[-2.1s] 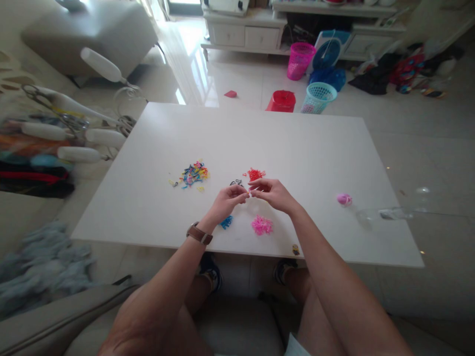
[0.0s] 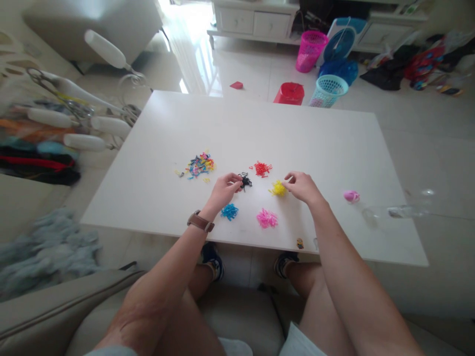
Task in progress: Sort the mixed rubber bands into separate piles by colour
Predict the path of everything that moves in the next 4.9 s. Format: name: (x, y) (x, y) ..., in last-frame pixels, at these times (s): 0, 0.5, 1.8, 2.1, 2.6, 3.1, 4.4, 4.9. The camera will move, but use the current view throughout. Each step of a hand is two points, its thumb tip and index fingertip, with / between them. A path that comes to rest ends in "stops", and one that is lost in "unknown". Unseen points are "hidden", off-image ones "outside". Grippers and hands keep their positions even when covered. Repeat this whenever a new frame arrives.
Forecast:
blue rubber band: hidden hidden hidden (209, 170) (255, 185) (253, 185) (224, 206) hidden
yellow rubber band: hidden hidden hidden hidden (256, 186) (263, 180) (285, 182) hidden
left hand: (243, 184)/(243, 183) (197, 176)/(199, 171) (200, 179)/(204, 179) (210, 172)/(210, 172) (257, 187)/(250, 188) (256, 186)/(251, 185) (221, 206)/(223, 208) (196, 177)/(193, 173)
right hand: (284, 185)/(283, 182) (283, 180)/(282, 180) (282, 180)/(280, 179) (280, 179)/(278, 179) (256, 189)/(257, 189) (266, 183)/(265, 184) (287, 180)/(286, 181) (288, 180)/(287, 182)

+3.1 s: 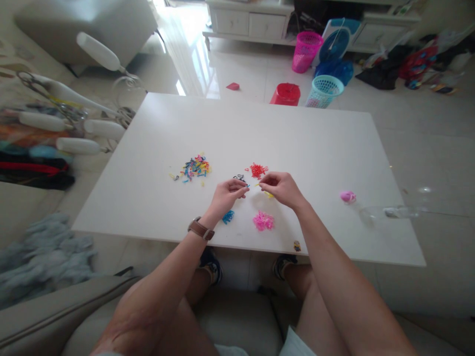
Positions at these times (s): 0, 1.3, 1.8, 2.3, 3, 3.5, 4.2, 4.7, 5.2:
blue rubber band: (248, 188) (220, 210) hidden hidden hidden hidden hidden hidden hidden
yellow rubber band: (258, 183) (281, 183) hidden hidden hidden hidden hidden hidden hidden
blue rubber band: hidden hidden hidden hidden (249, 187) (249, 187) (243, 188) (247, 190) (232, 199)
red rubber band: hidden hidden hidden hidden hidden (251, 188) (259, 177) (259, 176) hidden
left hand: (251, 189)/(247, 188) (216, 209)/(219, 212) (191, 180)/(188, 177) (190, 179)/(190, 180) (252, 191)/(244, 189) (251, 193)/(249, 192) (243, 191)/(243, 191) (246, 194)/(247, 194) (230, 200)/(232, 202)
right hand: (261, 186)/(260, 186) (283, 182)/(283, 183) (284, 182)/(283, 184) (283, 181)/(283, 183) (251, 192)/(249, 189) (249, 191)/(250, 192) (261, 175)/(261, 172) (259, 178)/(259, 177) (252, 194)/(251, 189)

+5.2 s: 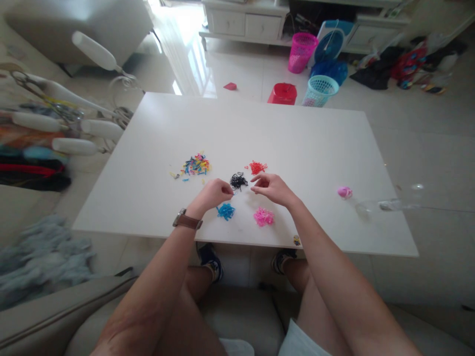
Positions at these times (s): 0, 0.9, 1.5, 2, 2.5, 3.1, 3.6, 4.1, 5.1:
yellow rubber band: hidden hidden hidden (243, 183) (276, 181) hidden hidden hidden hidden
left hand: (231, 197)/(233, 199) (186, 183)/(188, 178) (210, 181)/(212, 179) (244, 182)/(237, 182) (238, 192)/(236, 187) (224, 196)/(225, 193) (221, 198)/(221, 200) (210, 178)/(209, 170) (206, 178)/(207, 173)
right hand: (252, 190)/(251, 186) (252, 185)/(250, 187) (270, 170)/(268, 171) (241, 187)/(243, 185) (279, 181)/(277, 180) (279, 177)/(279, 167) stops

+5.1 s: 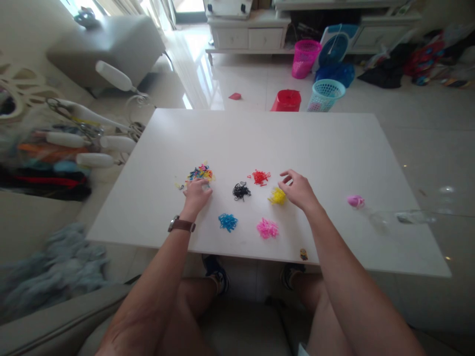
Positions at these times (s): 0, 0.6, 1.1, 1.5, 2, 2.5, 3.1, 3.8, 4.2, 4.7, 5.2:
yellow rubber band: hidden (205, 181) (237, 187) (245, 193) (278, 181) (279, 189) hidden hidden hidden hidden hidden
pink rubber band: hidden hidden hidden hidden (244, 193) (246, 193) (250, 198) (259, 212) (268, 222) hidden hidden
left hand: (209, 189)/(211, 183) (207, 179)/(204, 179) (237, 188)/(236, 188) (245, 194)/(244, 194) (244, 192)/(243, 192) (245, 193)/(245, 193) (250, 198)/(248, 196) (259, 213)/(257, 212) (266, 223)/(268, 223) (242, 197)/(245, 197) (199, 185)/(202, 180)
right hand: (280, 184)/(279, 177) (277, 185)/(276, 179) (254, 190)/(253, 189) (243, 193)/(245, 194) (275, 181)/(276, 182) (280, 188)/(279, 189) (253, 192)/(254, 193) (284, 190)/(282, 187) (279, 187)/(278, 186) stops

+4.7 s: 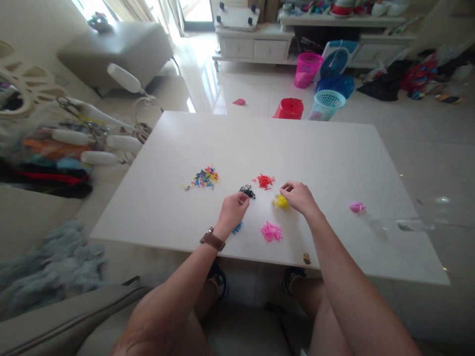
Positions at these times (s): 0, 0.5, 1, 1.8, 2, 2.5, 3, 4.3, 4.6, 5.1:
blue rubber band: hidden hidden hidden hidden hidden hidden (195, 183) (251, 193) stops
left hand: (247, 200)/(250, 200) (205, 186)/(207, 182) (205, 187)/(205, 187) (206, 187)/(208, 185) (203, 186)/(205, 186) (201, 187)/(202, 187) (199, 185)/(199, 184) (252, 197)/(250, 198) (251, 196)/(249, 198) (246, 196)/(245, 198)
right hand: (282, 191)/(280, 192) (282, 189)/(280, 191) (281, 192)/(280, 193) (277, 195)/(276, 196) (277, 195)/(275, 197) (276, 197)/(275, 198) (276, 197)/(275, 198) (255, 194)/(252, 190) (252, 196)/(252, 196) (250, 193)/(251, 194)

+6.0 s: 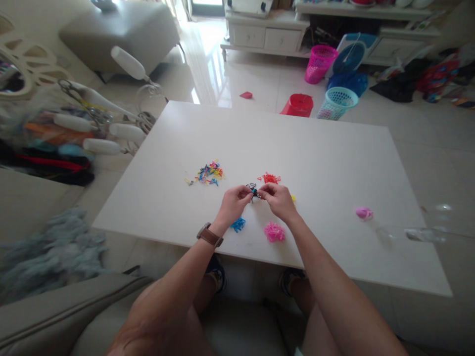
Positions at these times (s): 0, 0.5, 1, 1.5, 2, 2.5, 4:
black rubber band: (253, 194) (249, 191) (243, 191) (245, 189) hidden hidden hidden
blue rubber band: (255, 193) (262, 191) (264, 187) (264, 190) (254, 195) (254, 195) (236, 219)
left hand: (254, 195)/(252, 197) (249, 192)/(249, 194) (243, 192)/(243, 193) (244, 191)/(246, 191) (254, 198)/(256, 198) (252, 197)/(255, 196) (208, 187)/(210, 183)
right hand: (258, 192)/(258, 194) (263, 189)/(263, 192) (262, 187)/(263, 187) (264, 191)/(263, 192) (255, 198)/(254, 199) (256, 197)/(255, 200) (236, 220)/(237, 224)

